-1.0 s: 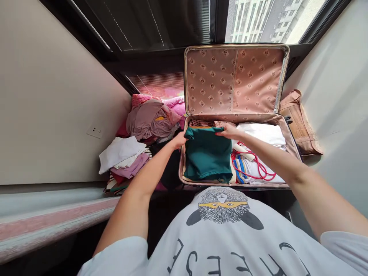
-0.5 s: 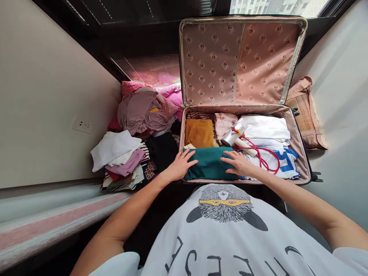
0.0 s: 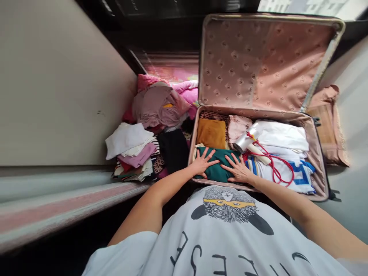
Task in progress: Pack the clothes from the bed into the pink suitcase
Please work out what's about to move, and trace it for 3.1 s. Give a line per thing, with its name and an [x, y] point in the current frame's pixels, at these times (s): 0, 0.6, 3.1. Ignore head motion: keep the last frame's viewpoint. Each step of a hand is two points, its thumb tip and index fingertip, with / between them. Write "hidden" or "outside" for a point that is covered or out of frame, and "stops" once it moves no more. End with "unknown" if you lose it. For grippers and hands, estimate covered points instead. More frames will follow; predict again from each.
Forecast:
dark teal folded garment: [217, 165] [207, 169] [207, 169]
white folded garment: [127, 139] [121, 138] [240, 165]
left hand: [206, 177]/[220, 160] [145, 143]/[132, 134] [231, 144]/[230, 142]
right hand: [231, 178]/[222, 166] [226, 165]/[224, 155] [239, 168]/[237, 159]

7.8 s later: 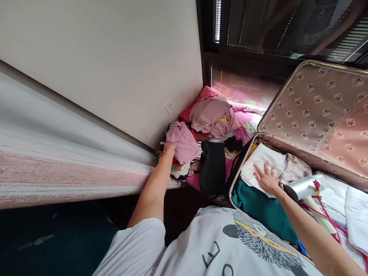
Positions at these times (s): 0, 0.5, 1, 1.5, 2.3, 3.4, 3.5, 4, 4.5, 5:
pink folded garment: hidden [183, 143] [240, 173] [284, 160] [276, 158] [282, 160] stops
red folded garment: [176, 162] [176, 162] [176, 162] [176, 162] [176, 162] hidden hidden [213, 144] [341, 216] [327, 230]
right hand: [255, 171]/[256, 165] [256, 170]/[257, 164] [273, 163]/[255, 162] [298, 170]/[297, 167] [275, 164]/[283, 159] [255, 176]/[253, 171] [258, 180]/[255, 175] [300, 207]/[294, 199] [361, 251]/[352, 240] [312, 233]/[320, 215]

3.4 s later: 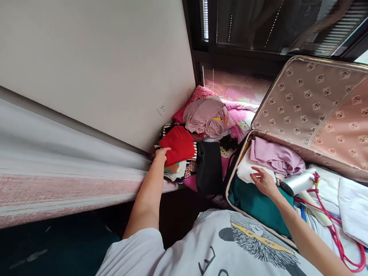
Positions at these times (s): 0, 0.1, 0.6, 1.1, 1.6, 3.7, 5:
red folded garment: hidden hidden [201, 143] [322, 204] [318, 221] [319, 225] [319, 225]
stack of black, red and brown clothes: hidden hidden hidden [202, 143] [202, 143] [252, 168] [321, 169]
right hand: [251, 173]/[249, 169] [254, 177]/[251, 173] [296, 201]/[290, 194] [354, 240]/[346, 230] [308, 226]/[315, 208] [273, 180]/[253, 177] [310, 173]/[312, 165]

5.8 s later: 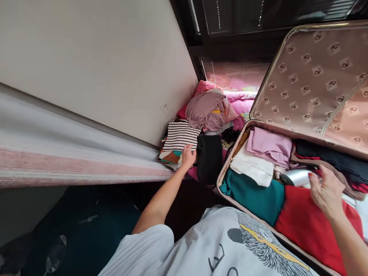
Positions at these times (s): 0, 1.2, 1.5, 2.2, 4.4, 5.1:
teal and orange patterned garment: [172, 157] [172, 157] [172, 157] [172, 157] [174, 140] [157, 138]
left hand: [196, 151]/[195, 145] [205, 160]/[203, 151] [207, 158]/[199, 154] [180, 159]/[174, 153] [182, 156]/[177, 148] [172, 156]/[162, 151]
right hand: [309, 174]/[317, 162] [246, 172]/[251, 166] [245, 172]/[248, 166] [238, 170]/[240, 163] [185, 134]/[191, 131] unknown

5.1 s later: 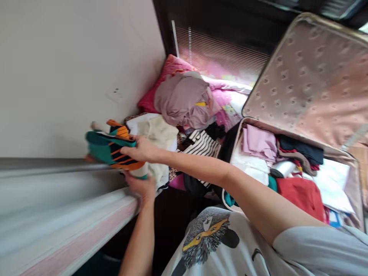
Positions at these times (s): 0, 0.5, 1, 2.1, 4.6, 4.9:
teal and orange patterned garment: [115, 150] [280, 149] [275, 166] [256, 165] [254, 160] [254, 160]
pale greenish cream garment: [158, 142] [158, 142] [158, 142] [158, 142] [137, 170] [166, 172]
left hand: [149, 173]/[128, 168] [214, 167]/[221, 157] [260, 199]/[262, 185] [222, 172]/[219, 160] [143, 180]/[138, 181] [171, 178]/[165, 171]

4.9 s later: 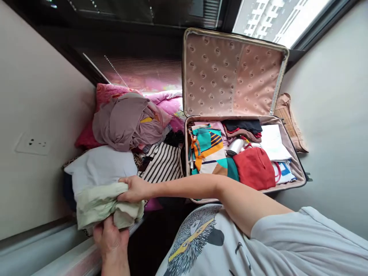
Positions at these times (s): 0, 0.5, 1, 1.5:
pale greenish cream garment: [106, 203] [226, 139] [235, 168] [257, 173]
left hand: [120, 206]/[112, 202] [221, 138]/[212, 133] [235, 167]/[230, 157] [254, 163]/[245, 150]
right hand: [116, 202]/[117, 194] [233, 149]/[228, 140] [245, 166]/[244, 160] [253, 168]/[247, 162]

